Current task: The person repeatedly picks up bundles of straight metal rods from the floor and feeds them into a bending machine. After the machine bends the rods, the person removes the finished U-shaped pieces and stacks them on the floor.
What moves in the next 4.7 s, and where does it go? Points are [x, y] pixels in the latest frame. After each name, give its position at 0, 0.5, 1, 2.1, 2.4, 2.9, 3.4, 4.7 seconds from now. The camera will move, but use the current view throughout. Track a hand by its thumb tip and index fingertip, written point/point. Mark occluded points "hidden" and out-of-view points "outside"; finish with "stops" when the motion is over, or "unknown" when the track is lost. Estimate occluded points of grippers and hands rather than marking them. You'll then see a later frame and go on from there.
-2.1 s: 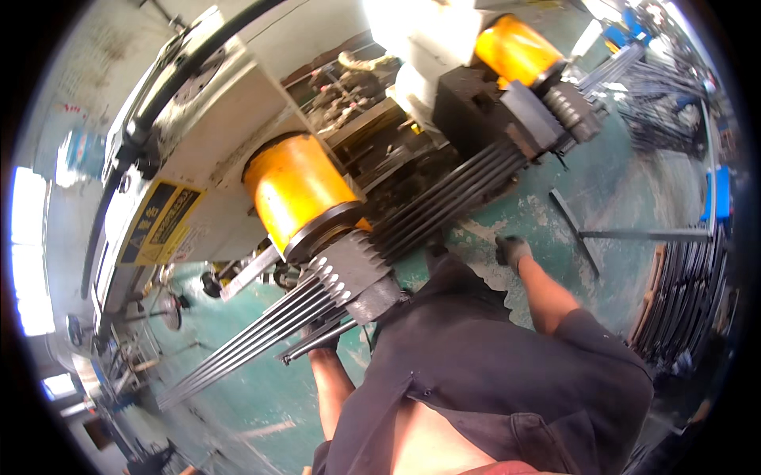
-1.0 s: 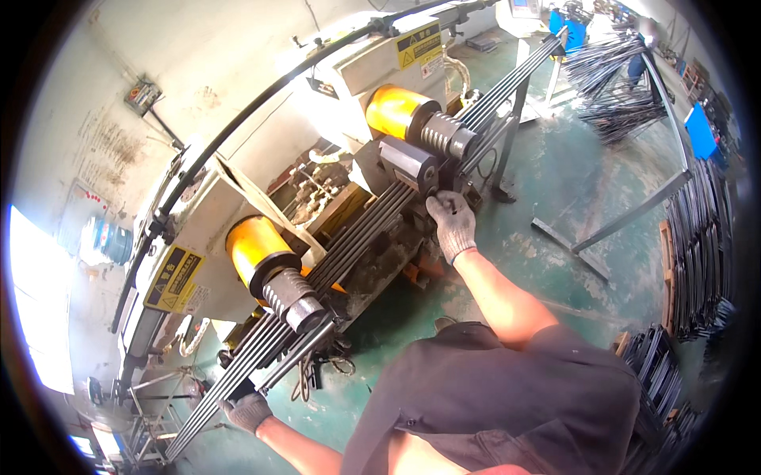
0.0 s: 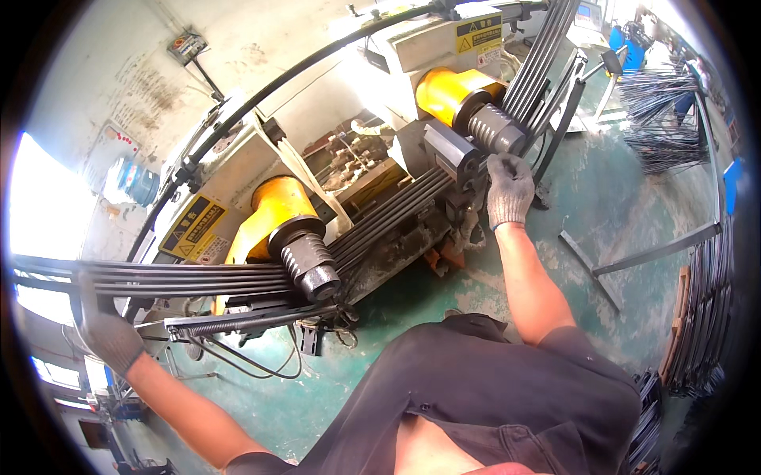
bundle of dark metal rods: [386, 216] [382, 221] [337, 234] [356, 225] [366, 229] [365, 232] [366, 240] outside
left hand: [86, 274]/[87, 265] [136, 132]/[137, 120] [127, 103]/[136, 104] [108, 136]/[116, 133] [118, 164]/[125, 159] [130, 171]/[137, 179] [133, 186]/[138, 190] outside
right hand: [497, 156]/[500, 159] [432, 206]/[434, 210] [425, 163]/[418, 173] [418, 167]/[413, 175] [422, 175]/[415, 184] [425, 180]/[413, 186] [423, 178]/[410, 186] outside

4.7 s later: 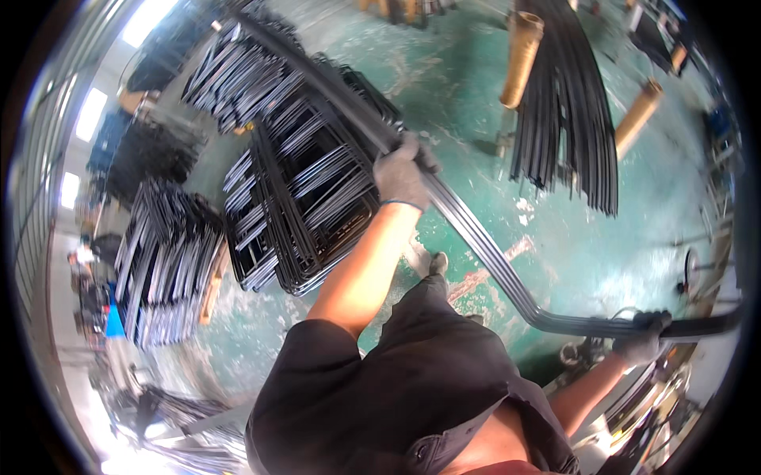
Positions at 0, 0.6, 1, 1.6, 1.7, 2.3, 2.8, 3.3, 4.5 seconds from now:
bundle of dark metal rods: [678, 327] [419, 79] [382, 108] [384, 98] [389, 97] [389, 97] [389, 97] [389, 97] hidden
bundle of dark metal rods: hidden hidden hidden hidden hidden hidden [532, 93] [529, 91] [529, 300]
left hand: [411, 133]/[416, 142] [305, 211]/[306, 210] [316, 221]/[318, 223] [328, 207]/[338, 209] [339, 206]/[348, 208] [407, 147]/[407, 151] [463, 134]/[460, 134] [466, 141]/[464, 142] [575, 228]/[573, 232]
right hand: [667, 314]/[660, 310] [418, 110]/[427, 116] [391, 114]/[401, 114] [393, 113]/[407, 110] [431, 116]/[445, 112] [520, 152]/[535, 152] [525, 156]/[533, 156] [525, 153]/[530, 159] [448, 427]/[451, 429]

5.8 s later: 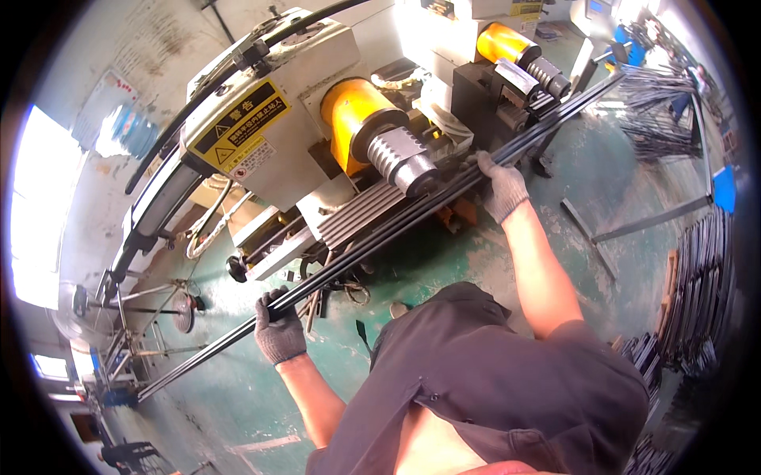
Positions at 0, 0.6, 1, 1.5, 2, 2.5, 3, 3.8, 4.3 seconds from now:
bundle of dark metal rods: [402, 221] [388, 196] [385, 202] [383, 205] [413, 180] [384, 203] [388, 198] [381, 202] [357, 212]
left hand: [256, 304]/[265, 299] [248, 293]/[251, 283] [270, 266]/[279, 256] [253, 284]/[259, 275] [239, 291]/[246, 283] [238, 292]/[242, 285] [240, 303]/[250, 293] [164, 375]/[167, 370] [168, 372]/[169, 368]
right hand: [486, 150]/[477, 156] [483, 116]/[488, 127] [475, 120]/[470, 127] [456, 134]/[455, 136] [454, 131]/[452, 138] [461, 130]/[460, 135] [474, 124]/[467, 130] [515, 259]/[511, 265] [478, 242]/[477, 253]

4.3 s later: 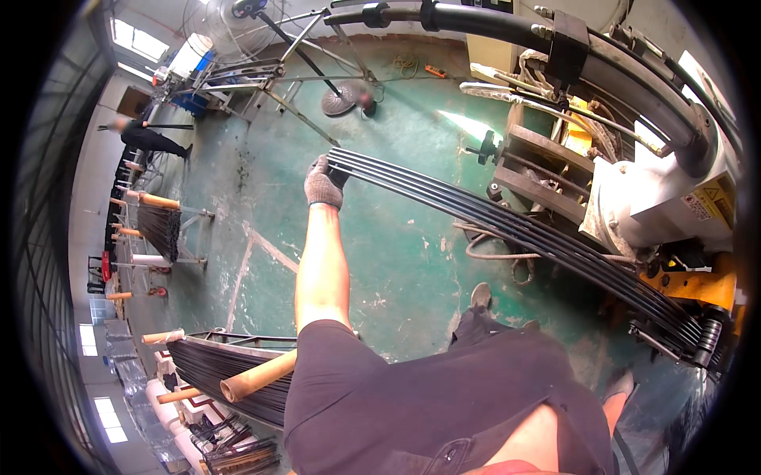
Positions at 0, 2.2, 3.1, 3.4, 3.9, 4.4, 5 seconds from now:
bundle of dark metal rods: [672, 315] [683, 309] [691, 311] [702, 327] hidden hidden hidden
left hand: [321, 157]/[326, 154] [597, 269]/[613, 259] [701, 269]/[683, 241] unknown
right hand: [630, 369]/[621, 373] [669, 378]/[665, 376] unknown

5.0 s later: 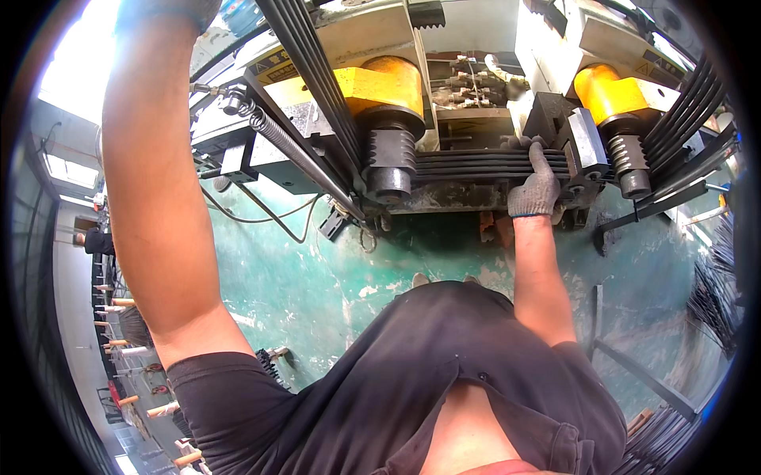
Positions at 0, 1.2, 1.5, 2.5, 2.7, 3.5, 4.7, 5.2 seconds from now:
bundle of dark metal rods: [473, 164] [490, 181] [494, 179] [423, 354] [391, 455] [264, 468] outside outside
left hand: outside [230, 4]/outside [240, 3]/outside [153, 236]/[157, 215] [205, 411]/[194, 390] outside outside outside
right hand: [536, 144]/[534, 138] [523, 153]/[524, 150] [524, 156]/[520, 153] [548, 201]/[529, 200] [537, 236]/[526, 237] outside/[281, 474] [330, 471]/[316, 466] [318, 424]/[311, 415]

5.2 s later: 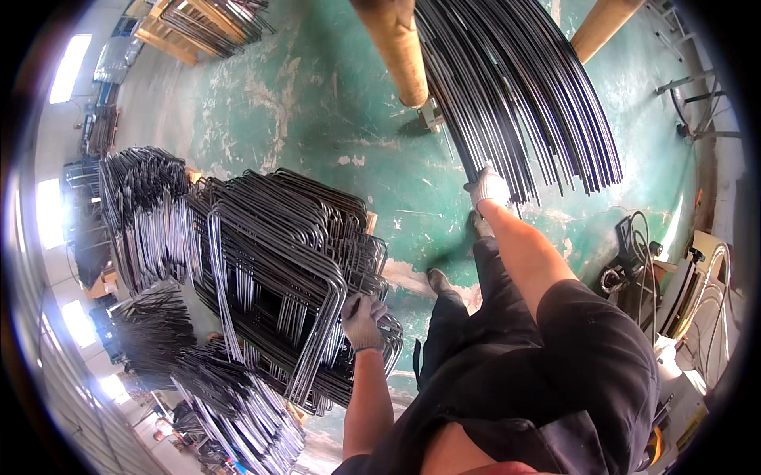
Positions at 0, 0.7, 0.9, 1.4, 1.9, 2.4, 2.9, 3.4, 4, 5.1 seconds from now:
bundle of dark metal rods: [454, 77] [445, 63] [446, 56] [441, 76] [451, 65] [514, 174] [535, 288] [598, 385] [626, 417] [633, 415]
left hand: [368, 299]/[363, 295] [439, 257]/[433, 252] [451, 243]/[446, 238] [437, 263]/[431, 257] [441, 249]/[441, 249] [508, 159]/[516, 174] [576, 282]/[574, 288] [658, 398]/[665, 391] [703, 377]/[701, 377] [697, 355]/[692, 355]
right hand: [471, 187]/[486, 177] [493, 169]/[492, 181] [495, 163]/[497, 177] [488, 182]/[490, 182] [497, 175]/[513, 168] [543, 418]/[551, 419] [525, 428]/[530, 425] [547, 451]/[550, 449] outside [597, 474]/[592, 468]

